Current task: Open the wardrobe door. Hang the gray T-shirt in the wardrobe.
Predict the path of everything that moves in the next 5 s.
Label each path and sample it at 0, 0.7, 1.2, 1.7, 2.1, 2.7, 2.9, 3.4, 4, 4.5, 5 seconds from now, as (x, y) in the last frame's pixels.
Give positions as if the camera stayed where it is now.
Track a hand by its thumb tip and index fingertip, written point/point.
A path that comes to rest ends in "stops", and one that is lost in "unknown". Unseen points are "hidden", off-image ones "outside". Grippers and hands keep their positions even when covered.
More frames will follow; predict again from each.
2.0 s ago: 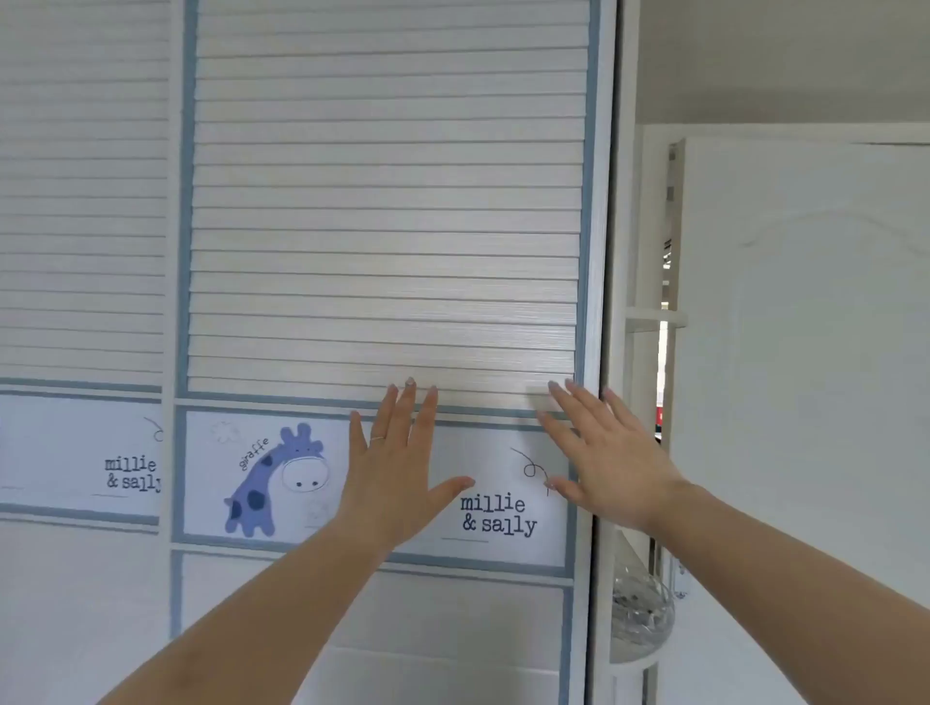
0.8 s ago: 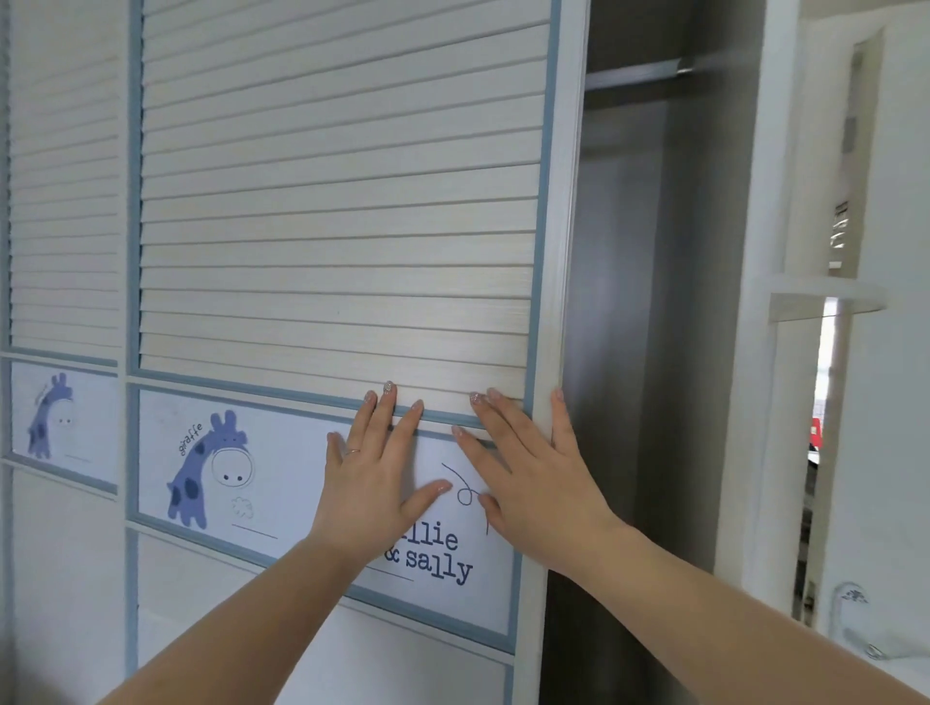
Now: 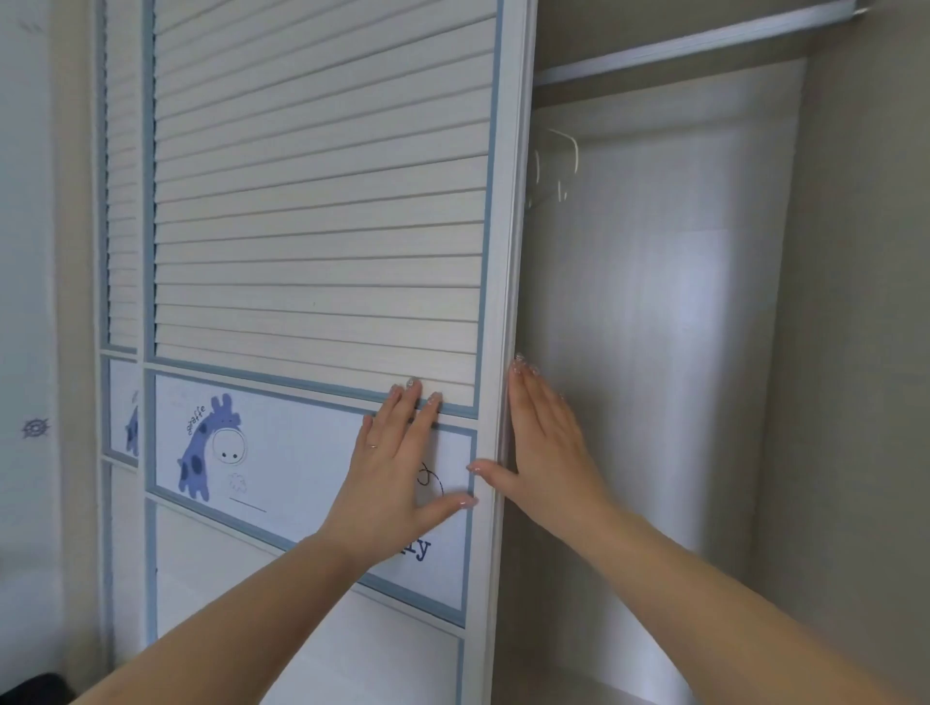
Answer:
white louvered sliding wardrobe door: (320, 349) (251, 353) (201, 345) (179, 336) (175, 343) (208, 393) stops
left hand: (476, 490)/(433, 390) (384, 464)/(347, 381) (328, 453)/(297, 376) (314, 449)/(281, 373) (308, 447)/(279, 377) outside/(119, 648) outside unknown
right hand: (467, 457)/(520, 362) (346, 434)/(388, 349) (293, 424)/(341, 348) (275, 418)/(326, 347) (287, 419)/(318, 347) (153, 677)/(131, 609) outside unknown

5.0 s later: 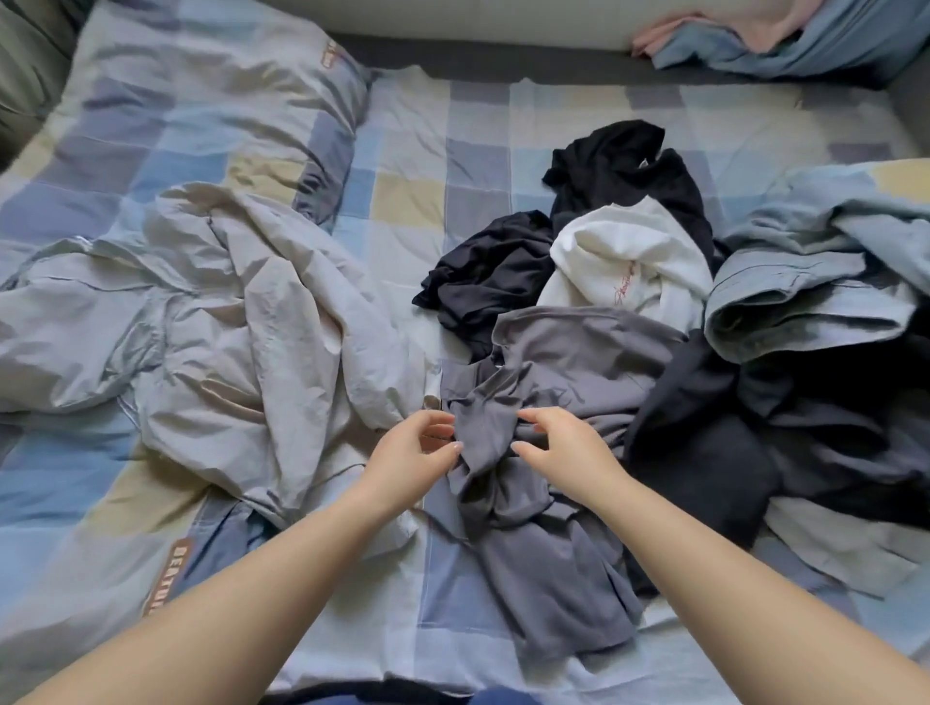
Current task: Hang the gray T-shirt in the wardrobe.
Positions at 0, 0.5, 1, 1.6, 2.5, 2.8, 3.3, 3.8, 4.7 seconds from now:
dark gray T-shirt: (552, 465) (556, 423) (558, 499) outside hidden hidden hidden hidden hidden
left hand: (459, 443)/(456, 418) (461, 414)/(465, 412) (494, 458)/(488, 461) unknown
right hand: (511, 440)/(517, 405) (462, 430)/(461, 382) (487, 453)/(502, 438) unknown

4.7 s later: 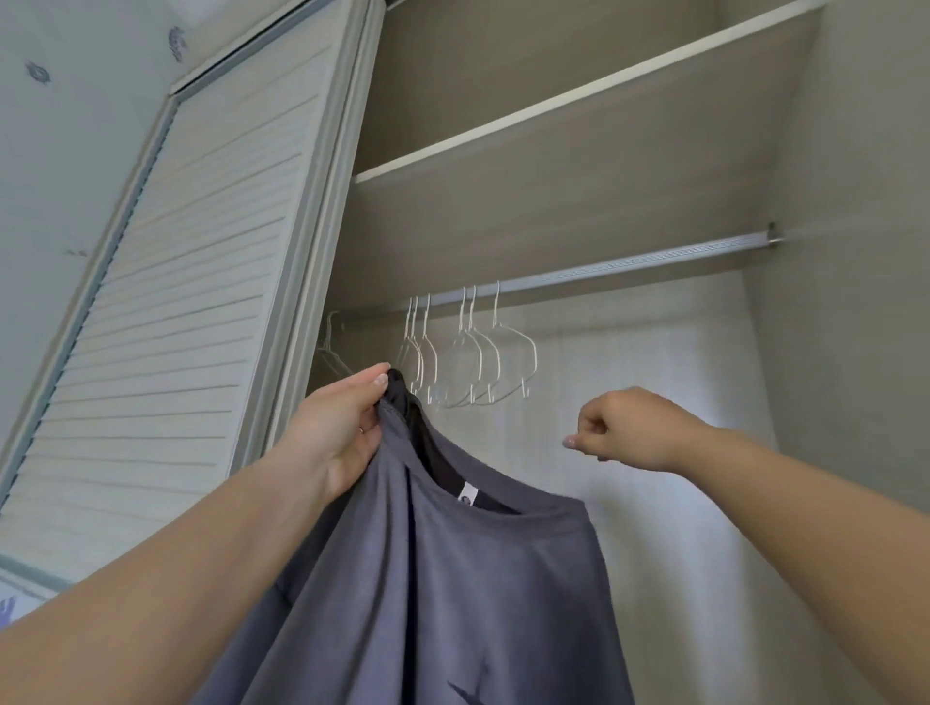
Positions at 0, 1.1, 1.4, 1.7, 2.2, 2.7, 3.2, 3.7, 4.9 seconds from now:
dark gray T-shirt: (443, 589) (426, 508) (436, 563) (463, 642) outside outside outside outside outside
white wire hanger: (506, 356) (529, 329) (540, 391) (561, 473) (520, 598) (499, 626) (497, 651) (518, 643) (486, 630)
left hand: (387, 383)/(396, 364) (451, 418)/(457, 416) (472, 460)/(475, 458) (468, 507)/(483, 523) (439, 599)/(437, 618) (386, 637)/(387, 646) (426, 608)/(446, 578) (487, 545)/(481, 583) (451, 577)/(431, 611)
right hand: (561, 442)/(595, 449) (549, 331)/(547, 345) (584, 391)/(573, 407) (620, 472)/(605, 484) (632, 591)/(607, 598) (639, 620)/(608, 631) (624, 634)/(593, 646) (635, 660)/(610, 642) outside

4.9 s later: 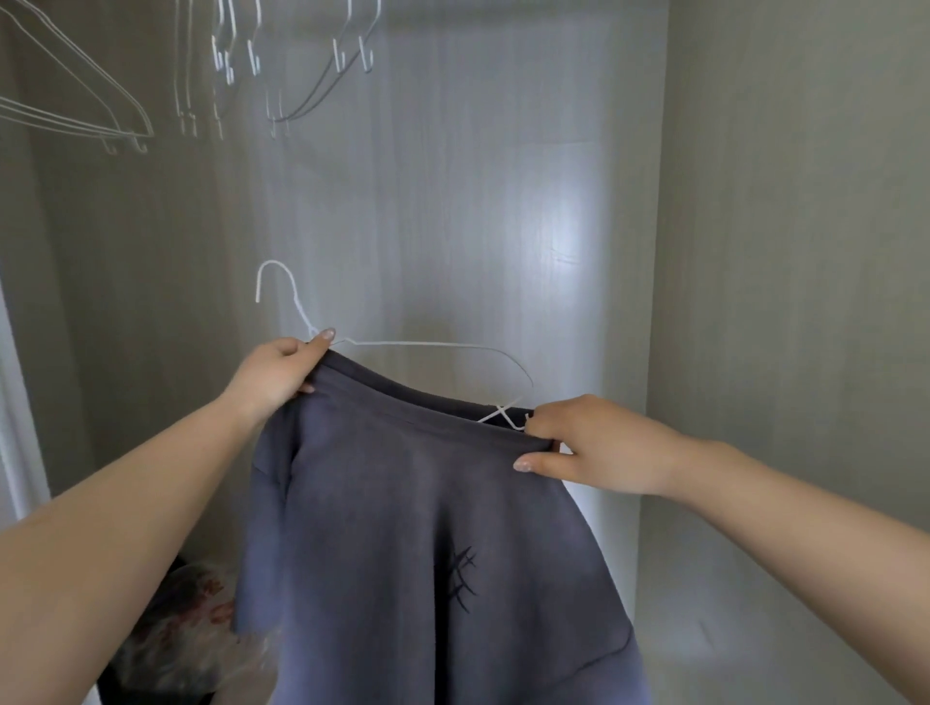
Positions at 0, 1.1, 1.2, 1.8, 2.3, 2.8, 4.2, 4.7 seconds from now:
dark gray T-shirt: (429, 545) (463, 507) (468, 504) (479, 507) (486, 497) (539, 428) (730, 141) (756, 149)
white wire hanger: (385, 371) (438, 343) (453, 334) (503, 325) (484, 315) (529, 247) outside outside
left hand: (333, 326)/(313, 366) (422, 338)/(405, 323) (398, 348)/(380, 317) (387, 334)/(366, 354) (396, 317)/(405, 328) (459, 265)/(465, 262) outside outside
right hand: (514, 461)/(552, 459) (523, 374)/(520, 357) (546, 366)/(541, 345) (559, 358)/(546, 351) (597, 351)/(592, 375) (637, 262)/(628, 292) outside outside

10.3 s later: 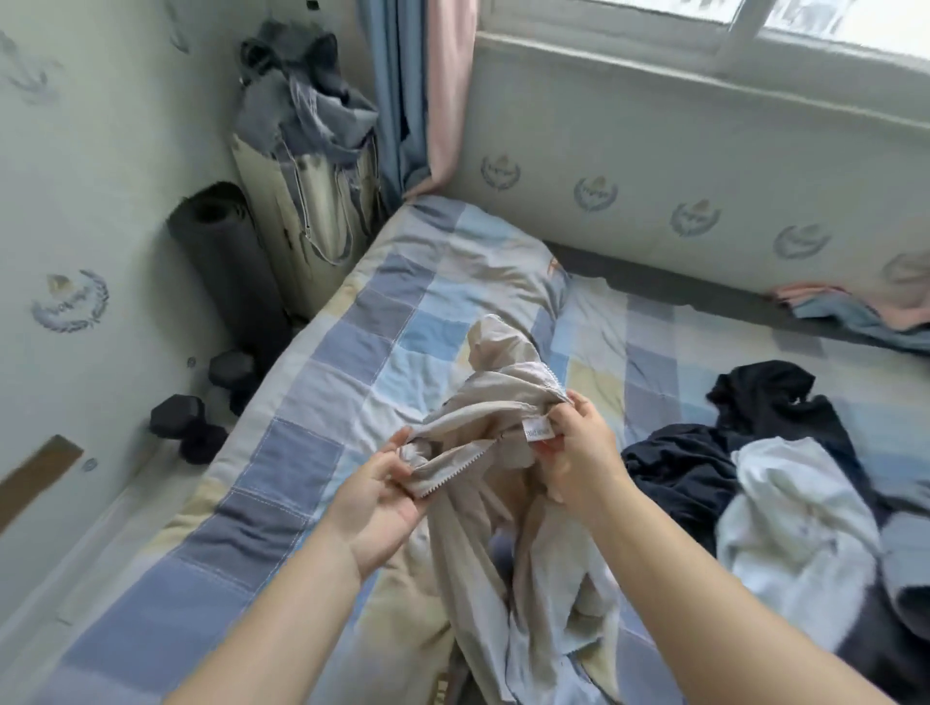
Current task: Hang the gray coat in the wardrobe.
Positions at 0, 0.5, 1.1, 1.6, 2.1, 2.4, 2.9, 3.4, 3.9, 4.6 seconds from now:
light gray zip-up coat: (516, 523) outside hidden hidden hidden hidden hidden hidden hidden hidden
left hand: (418, 475)/(421, 434) (680, 382)/(744, 376) unknown
right hand: (547, 417)/(547, 389) outside unknown

